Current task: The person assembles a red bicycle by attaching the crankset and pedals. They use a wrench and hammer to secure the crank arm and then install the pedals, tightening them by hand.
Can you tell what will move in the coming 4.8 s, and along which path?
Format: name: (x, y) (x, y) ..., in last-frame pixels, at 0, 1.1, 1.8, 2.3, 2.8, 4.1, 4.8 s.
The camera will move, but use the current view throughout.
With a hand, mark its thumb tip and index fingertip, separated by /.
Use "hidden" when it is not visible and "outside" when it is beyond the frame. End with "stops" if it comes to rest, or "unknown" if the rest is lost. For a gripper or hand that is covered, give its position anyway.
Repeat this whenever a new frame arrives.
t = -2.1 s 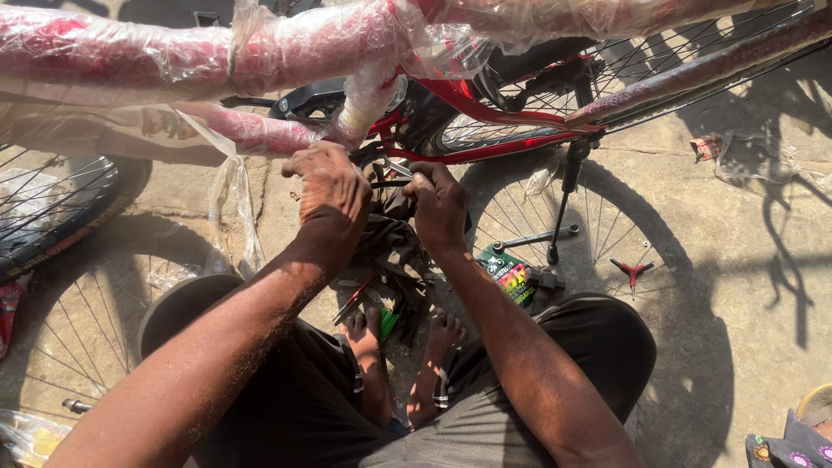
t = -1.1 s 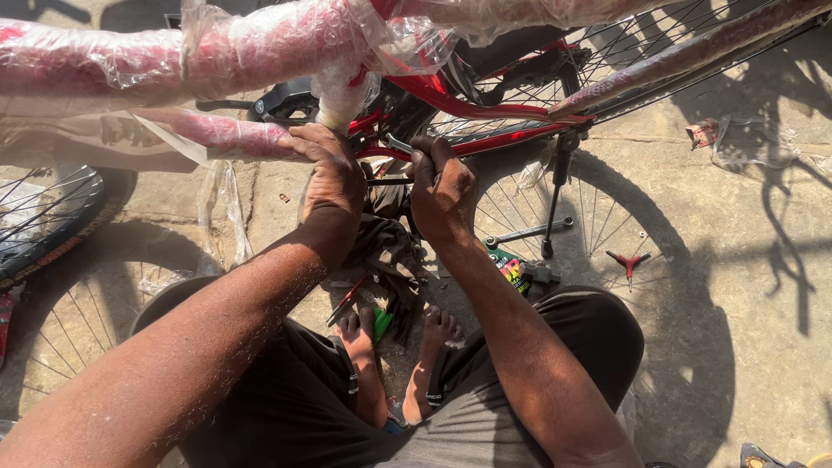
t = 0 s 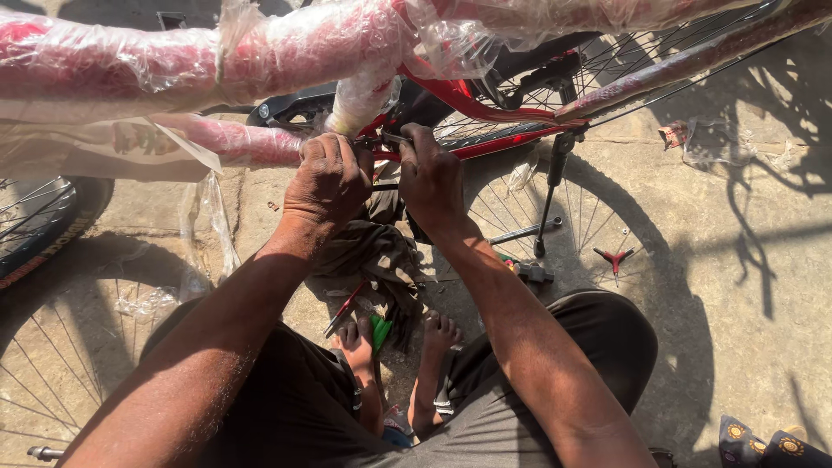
small silver wrench: (397, 139) (391, 154) (388, 159) (386, 163) hidden (387, 178) hidden
right hand: (404, 143)/(406, 126) (400, 164)/(400, 153) (381, 144)/(384, 126) (393, 158)/(397, 153) (389, 151)/(383, 136) (390, 180)/(392, 175) (366, 188)/(373, 177)

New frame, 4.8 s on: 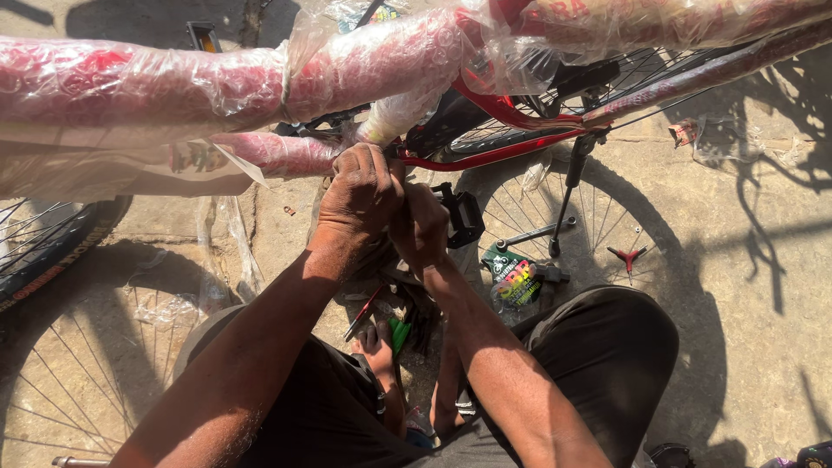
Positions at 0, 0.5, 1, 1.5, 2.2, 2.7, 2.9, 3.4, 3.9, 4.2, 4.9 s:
red bicycle wrapped in plastic: (400, 104) (400, 104) (400, 104) (400, 104) (400, 104) (400, 104) (400, 104) (400, 104) (429, 94) (396, 92) (439, 42)
small silver wrench: hidden hidden hidden hidden (408, 161) (433, 186) (413, 234) (404, 234) (400, 303) stops
left hand: (379, 173)/(370, 165) (381, 174)/(369, 165) (378, 173)/(369, 167) (381, 179)/(371, 170) (385, 178)/(372, 167) (373, 187)/(358, 158) (383, 208)/(364, 202) (381, 249)/(368, 252) (343, 194)/(331, 183) (271, 236)/(243, 212) outside
right hand: (391, 192)/(399, 180) (418, 158)/(419, 149) (411, 166)/(417, 163) (403, 181)/(405, 173) (425, 172)/(427, 160) (459, 209)/(460, 199) (459, 253)/(452, 245) (440, 241)/(444, 226) (469, 103)/(489, 81) (424, 12)/outside outside

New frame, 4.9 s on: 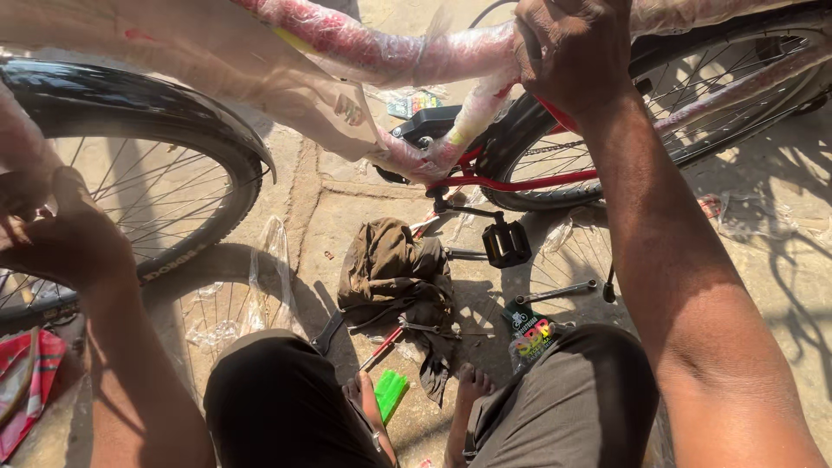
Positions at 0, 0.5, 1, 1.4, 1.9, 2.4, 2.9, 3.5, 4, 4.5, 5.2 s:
red bicycle wrapped in plastic: (474, 91) (436, 77) (481, 68) (598, 67) (654, 113) (569, 144) (532, 143) (580, 113) (563, 132) (540, 119) (603, 106)
left hand: (108, 159)/(57, 147) (163, 175)/(108, 164) (219, 160)/(207, 148) (351, 178)/(344, 166) (419, 203)/(425, 179) (340, 242)/(334, 208) (316, 243)/(281, 196) (337, 157)/(340, 156) (312, 144)/(326, 147) (351, 186)/(330, 145) (373, 188)/(355, 156)
right hand: (533, 35)/(530, 30) (388, 36)/outside (465, 38)/(514, 28) (630, 43)/(679, 37) (541, 205)/(543, 193) (389, 206)/(400, 192) (360, 237)/(372, 195) (337, 216)/(365, 172) (321, 184)/(377, 137) (330, 194)/(354, 161) (365, 193)/(395, 183)

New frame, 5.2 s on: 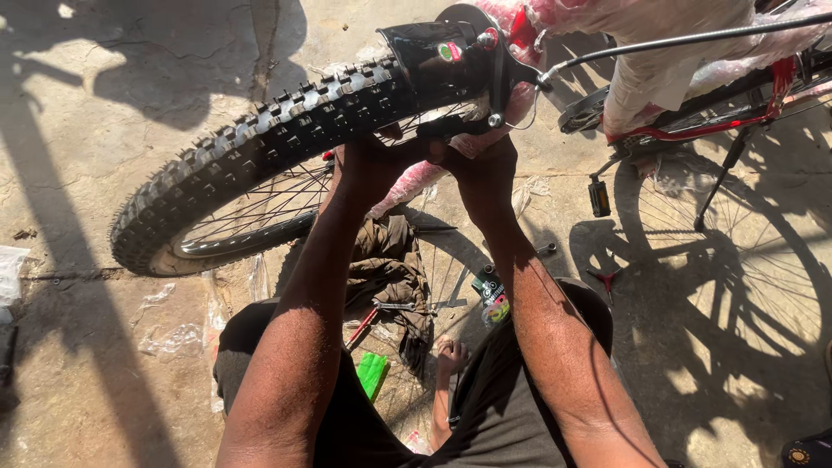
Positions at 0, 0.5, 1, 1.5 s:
red bicycle wrapped in plastic: (650, 65) (635, 68) (661, 59) (679, 50)
left hand: (433, 146)/(407, 117) (460, 176)/(451, 152) (494, 187)/(433, 81) (502, 192)/(485, 157)
right hand: (433, 148)/(456, 139) (459, 167)/(463, 146) (493, 178)/(487, 148) (501, 175)/(503, 153)

